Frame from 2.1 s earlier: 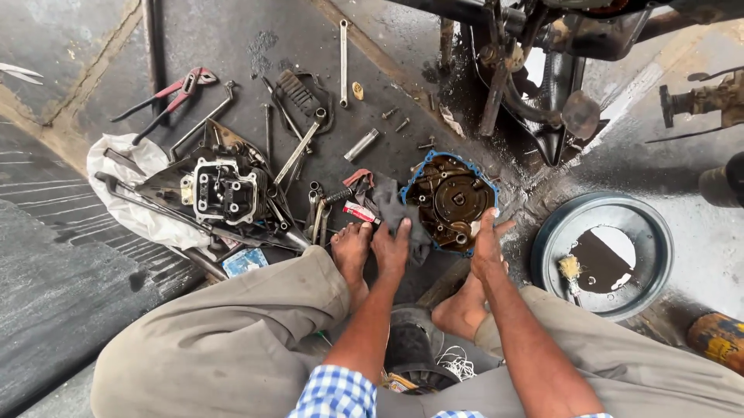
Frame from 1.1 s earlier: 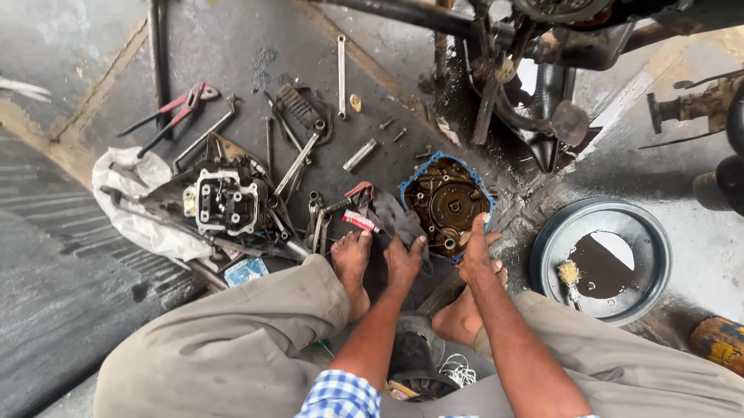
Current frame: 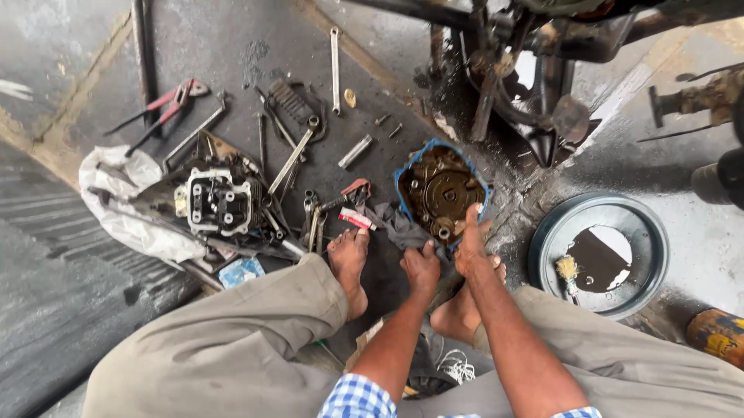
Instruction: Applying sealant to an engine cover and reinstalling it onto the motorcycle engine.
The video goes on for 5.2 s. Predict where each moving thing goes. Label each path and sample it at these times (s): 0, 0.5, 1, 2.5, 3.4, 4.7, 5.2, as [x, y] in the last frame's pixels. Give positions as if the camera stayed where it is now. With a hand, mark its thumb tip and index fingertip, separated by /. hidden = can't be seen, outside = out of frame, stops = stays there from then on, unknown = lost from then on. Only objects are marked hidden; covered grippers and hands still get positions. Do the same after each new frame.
engine cover with blue gasket: [442, 193] [443, 188] [438, 190] [431, 187] [423, 185] stops
grey cloth rag: [402, 229] [405, 228] [404, 229] [424, 213] [405, 238] stops
left hand: [432, 242]/[420, 252] [443, 240]/[426, 244] [439, 242]/[416, 243] [450, 243]/[450, 215] [470, 225]/[456, 214] [460, 217]/[458, 214] [457, 224]/[459, 209]
right hand: [482, 202]/[490, 221] [481, 202]/[489, 217] [486, 207]/[468, 212] [514, 217]/[495, 217] [484, 215]/[490, 217] [474, 219]/[468, 205] [476, 220]/[471, 205]

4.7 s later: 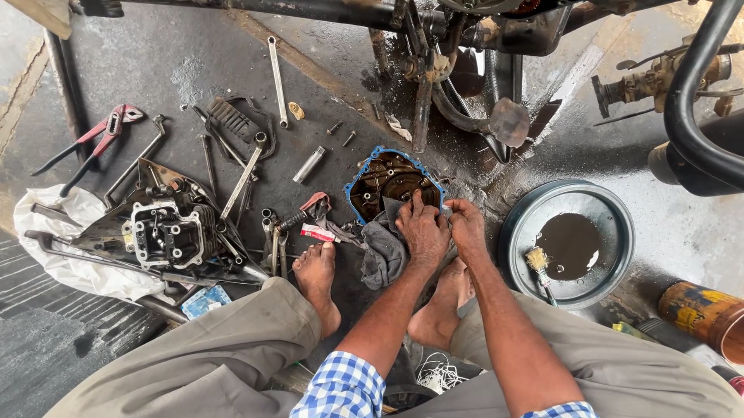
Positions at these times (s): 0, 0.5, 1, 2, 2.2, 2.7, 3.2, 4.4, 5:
engine cover with blue gasket: [394, 190] [396, 189] [402, 184] [404, 183] [405, 183] [406, 183] [406, 180] stops
left hand: [439, 219]/[436, 216] [437, 226]/[437, 211] [435, 230]/[440, 209] [435, 228]/[442, 208] [434, 228]/[443, 208] [438, 231]/[448, 211] [438, 227]/[449, 210] [449, 215]/[443, 216] [448, 207]/[438, 212]
right hand: [453, 219]/[446, 205] [455, 220]/[449, 205] [458, 227]/[453, 207] [456, 228]/[470, 184] [457, 231]/[463, 189] [459, 221]/[485, 184] [458, 227]/[479, 188] [463, 233]/[481, 195] [465, 230]/[487, 196]

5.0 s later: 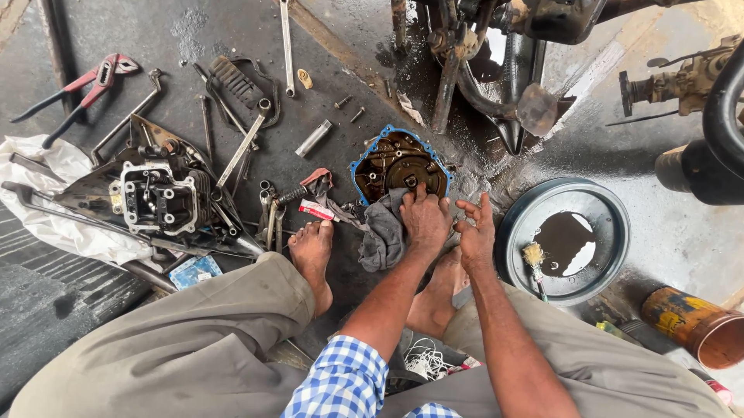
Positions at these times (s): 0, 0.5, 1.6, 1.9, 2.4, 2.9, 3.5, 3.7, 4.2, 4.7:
grey cloth rag: [382, 231] [384, 236] [386, 223] [390, 224] [401, 218] [397, 219] [374, 222] [368, 237] [364, 262] [364, 262]
left hand: [447, 202]/[436, 206] [450, 197]/[436, 203] [417, 227]/[403, 195] [405, 228]/[406, 214] [427, 177]/[430, 152] [411, 169]/[413, 141] [396, 221]/[397, 202] [392, 250]/[391, 236] [360, 184]/[355, 169] [357, 148]/[371, 115]
right hand: [461, 226]/[486, 193] [459, 218]/[482, 182] [457, 199]/[472, 148] [457, 190]/[451, 139] [484, 197]/[513, 153] [493, 205]/[524, 161] [444, 189]/[444, 137] [435, 179]/[425, 136] [404, 173]/[385, 127] [392, 166]/[369, 134]

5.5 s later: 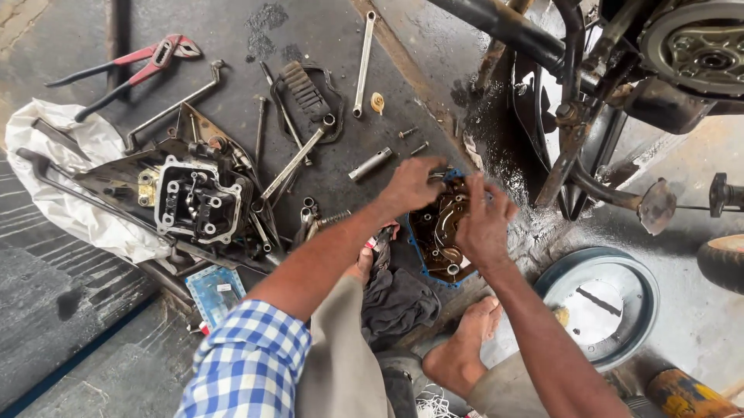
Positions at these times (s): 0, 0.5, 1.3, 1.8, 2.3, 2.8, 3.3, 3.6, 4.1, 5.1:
left hand: [439, 189]/[443, 162] [432, 195]/[448, 166] [433, 203]/[456, 168] [430, 209]/[459, 170] [428, 206]/[459, 171] stops
right hand: [471, 222]/[465, 180] [482, 211]/[475, 176] [467, 214]/[453, 182] [481, 214]/[473, 181] [468, 181]/[486, 150] [465, 186]/[480, 153] [473, 201]/[459, 174] [474, 205]/[456, 174] [481, 208]/[473, 174] [470, 211]/[450, 180]

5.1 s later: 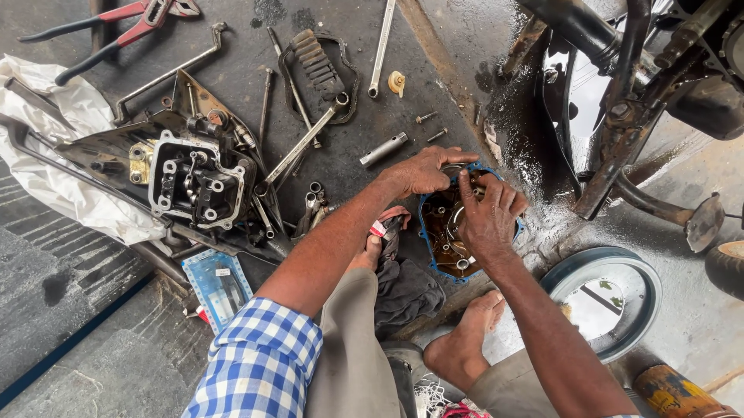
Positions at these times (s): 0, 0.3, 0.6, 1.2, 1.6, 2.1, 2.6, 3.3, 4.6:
left hand: [438, 191]/[476, 158] [440, 192]/[478, 157] [444, 190]/[477, 157] [459, 180]/[476, 165] [459, 173]/[472, 159] [441, 191]/[468, 166] [431, 195]/[449, 178] [420, 201]/[427, 184] [418, 202]/[429, 180]
right hand: [481, 203]/[464, 170] [484, 204]/[472, 168] [493, 199]/[485, 167] [492, 207]/[479, 169] [487, 208]/[471, 179] [482, 209]/[477, 170] [477, 213]/[462, 177] [488, 201]/[480, 166] [472, 204]/[480, 163]

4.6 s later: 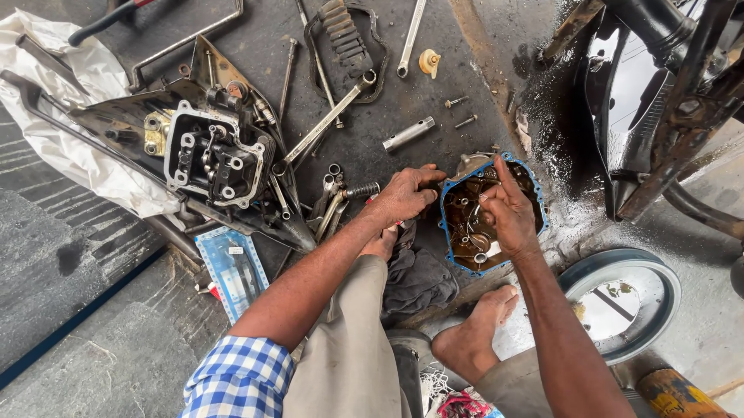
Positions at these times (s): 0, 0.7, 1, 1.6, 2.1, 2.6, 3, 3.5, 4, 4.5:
right hand: [488, 202]/[499, 159] [501, 195]/[507, 148] [506, 179]/[529, 160] [498, 171]/[501, 175] [498, 174]/[498, 182] [499, 184]/[499, 171] [488, 194]/[497, 167] [501, 194]/[506, 161] [470, 214]/[461, 181] [456, 256]/[434, 217]

